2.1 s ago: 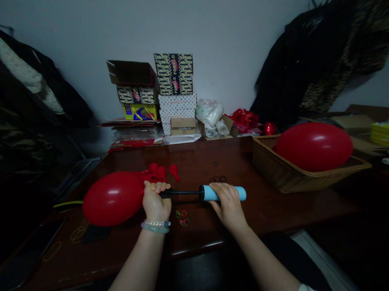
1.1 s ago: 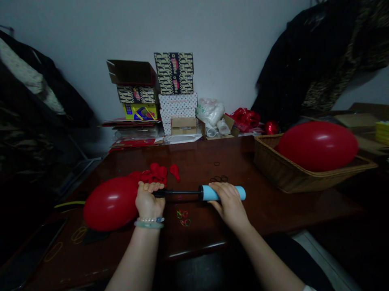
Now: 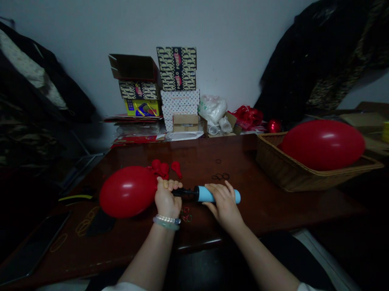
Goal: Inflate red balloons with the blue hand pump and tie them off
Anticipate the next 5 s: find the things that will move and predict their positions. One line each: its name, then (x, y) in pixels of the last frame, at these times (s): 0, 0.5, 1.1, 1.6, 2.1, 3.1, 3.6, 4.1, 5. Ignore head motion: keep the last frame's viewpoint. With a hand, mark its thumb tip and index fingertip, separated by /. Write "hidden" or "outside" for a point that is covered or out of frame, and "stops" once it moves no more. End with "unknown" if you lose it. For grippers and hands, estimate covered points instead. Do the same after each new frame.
inflated red balloon: (128, 192) (121, 194) (140, 197) (115, 196) (132, 194) (111, 198) (135, 195) stops
blue and black hand pump: (203, 194) (212, 189) (205, 195) (211, 188) (207, 193) (212, 189) (208, 193) (203, 193) (208, 192)
left hand: (159, 176)/(164, 189) (152, 176)/(156, 188) (167, 178)/(173, 191) (146, 174)/(150, 185) (162, 177)/(166, 190) (149, 175)/(151, 186) (165, 178)/(169, 190) (162, 177)/(165, 189) (164, 177)/(169, 190)
right hand: (205, 201)/(205, 186) (215, 195)/(215, 182) (207, 201)/(206, 186) (215, 195)/(214, 179) (209, 201)/(209, 186) (216, 195)/(216, 180) (211, 199)/(210, 185) (206, 200)/(205, 185) (211, 199)/(210, 184)

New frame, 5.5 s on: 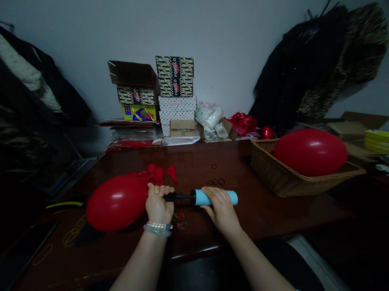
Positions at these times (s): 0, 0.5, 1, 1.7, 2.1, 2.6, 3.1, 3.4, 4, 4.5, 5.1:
inflated red balloon: (118, 202) (105, 203) (126, 205) (109, 203) (123, 204) (126, 206) (102, 204) (121, 204) (126, 203) (105, 207) (128, 201)
blue and black hand pump: (199, 197) (206, 195) (198, 201) (204, 195) (203, 199) (198, 200) (206, 194) (205, 196) (198, 201) (206, 194) (201, 199)
left hand: (151, 182)/(156, 195) (143, 183)/(144, 193) (160, 184)/(165, 198) (143, 181)/(144, 192) (152, 184)/(154, 196) (159, 185)/(163, 197) (140, 181)/(143, 193) (152, 183)/(154, 196) (158, 184)/(163, 198) (141, 181)/(142, 193) (160, 184)/(163, 197)
right hand: (203, 205)/(203, 189) (210, 201)/(209, 187) (199, 209)/(199, 194) (208, 202)/(207, 186) (206, 205)/(205, 190) (200, 208)/(200, 192) (211, 201)/(210, 185) (207, 204)/(207, 188) (200, 208)/(199, 192) (210, 201)/(209, 185) (203, 207)/(202, 191)

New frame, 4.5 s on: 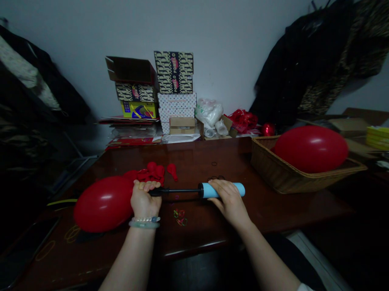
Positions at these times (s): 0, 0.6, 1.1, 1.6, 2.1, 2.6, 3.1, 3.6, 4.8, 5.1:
inflated red balloon: (105, 204) (127, 198) (118, 198) (104, 202) (131, 202) (115, 200) (109, 202) (124, 198) (108, 200) (123, 199)
blue and black hand pump: (206, 191) (201, 196) (198, 195) (206, 190) (199, 198) (201, 193) (209, 190) (204, 194) (207, 192) (203, 196)
left hand: (140, 179)/(141, 190) (160, 181)/(163, 194) (153, 180)/(155, 192) (142, 179)/(142, 190) (161, 182)/(166, 195) (149, 179)/(153, 192) (142, 179)/(143, 191) (154, 180)/(156, 193) (145, 180)/(147, 192) (158, 181)/(161, 194)
right hand: (210, 198)/(209, 182) (203, 204)/(202, 188) (201, 203)/(200, 187) (210, 197)/(209, 182) (200, 206)/(200, 190) (205, 202)/(203, 185) (213, 198)/(211, 181) (207, 201)/(206, 186) (211, 199)/(210, 183) (205, 203)/(203, 187)

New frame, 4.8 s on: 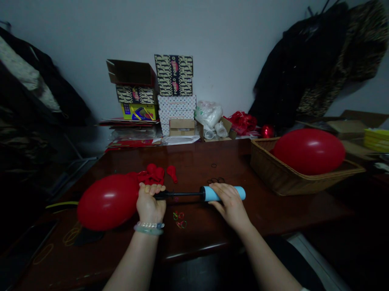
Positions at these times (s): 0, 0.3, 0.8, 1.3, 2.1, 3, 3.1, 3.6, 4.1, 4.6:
inflated red balloon: (108, 202) (124, 202) (121, 195) (104, 196) (131, 195) (115, 202) (122, 198) (127, 199) (100, 201) (124, 197)
blue and black hand pump: (207, 194) (203, 198) (199, 197) (207, 192) (200, 199) (206, 193) (204, 195) (199, 198) (205, 193) (200, 199)
left hand: (145, 182)/(147, 194) (158, 183)/(161, 196) (156, 179)/(159, 194) (142, 179)/(143, 191) (163, 180)/(167, 195) (149, 180)/(150, 193) (153, 181)/(155, 194) (161, 182)/(164, 195) (140, 180)/(142, 192) (158, 183)/(162, 196)
right hand: (211, 201)/(210, 185) (205, 206)/(203, 189) (201, 206)/(201, 189) (212, 200)/(211, 184) (201, 207)/(200, 190) (210, 201)/(209, 185) (208, 203)/(206, 187) (200, 207)/(200, 189) (209, 202)/(208, 185) (202, 207)/(201, 190)

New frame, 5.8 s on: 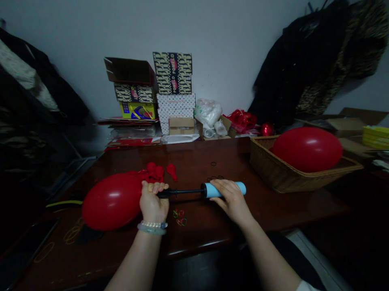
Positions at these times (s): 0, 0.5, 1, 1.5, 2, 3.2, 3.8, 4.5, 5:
inflated red balloon: (113, 201) (130, 200) (103, 203) (123, 199) (119, 201) (127, 201) (109, 199) (125, 198) (117, 193)
blue and black hand pump: (208, 191) (200, 198) (208, 190) (203, 194) (197, 196) (200, 197) (207, 190) (200, 197) (199, 195)
left hand: (146, 179)/(150, 193) (162, 182)/(168, 196) (142, 180)/(146, 192) (156, 180)/(160, 194) (156, 180)/(160, 193) (161, 181)/(167, 195) (144, 178)/(148, 189) (158, 179)/(163, 191) (154, 177)/(157, 189)
right hand: (212, 198)/(210, 182) (201, 206)/(200, 188) (211, 199)/(209, 182) (205, 203)/(204, 186) (199, 206)/(199, 188) (203, 203)/(201, 189) (211, 196)/(211, 182) (202, 204)/(202, 189) (201, 203)/(201, 187)

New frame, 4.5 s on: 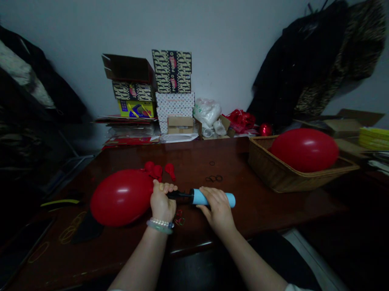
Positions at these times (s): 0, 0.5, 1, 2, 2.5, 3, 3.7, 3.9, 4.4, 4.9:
inflated red balloon: (122, 197) (113, 193) (112, 195) (114, 197) (126, 194) (120, 194) (115, 198) (127, 193) (99, 195) (109, 198)
blue and black hand pump: (198, 196) (197, 195) (209, 193) (205, 194) (202, 197) (196, 198) (203, 195) (197, 198) (196, 197) (202, 194)
left hand: (156, 178)/(161, 191) (152, 177)/(155, 188) (150, 176)/(152, 186) (149, 177)/(153, 188) (158, 179)/(163, 190) (154, 178)/(160, 191) (150, 178)/(155, 189) (159, 179)/(164, 192) (144, 177)/(149, 191) (147, 178)/(150, 192)
right hand: (200, 204)/(200, 188) (199, 203)/(199, 187) (211, 201)/(210, 185) (208, 202)/(208, 186) (205, 205)/(205, 189) (199, 206)/(199, 190) (206, 203)/(205, 187) (199, 206)/(199, 191) (198, 205)/(199, 189) (205, 202)/(204, 186)

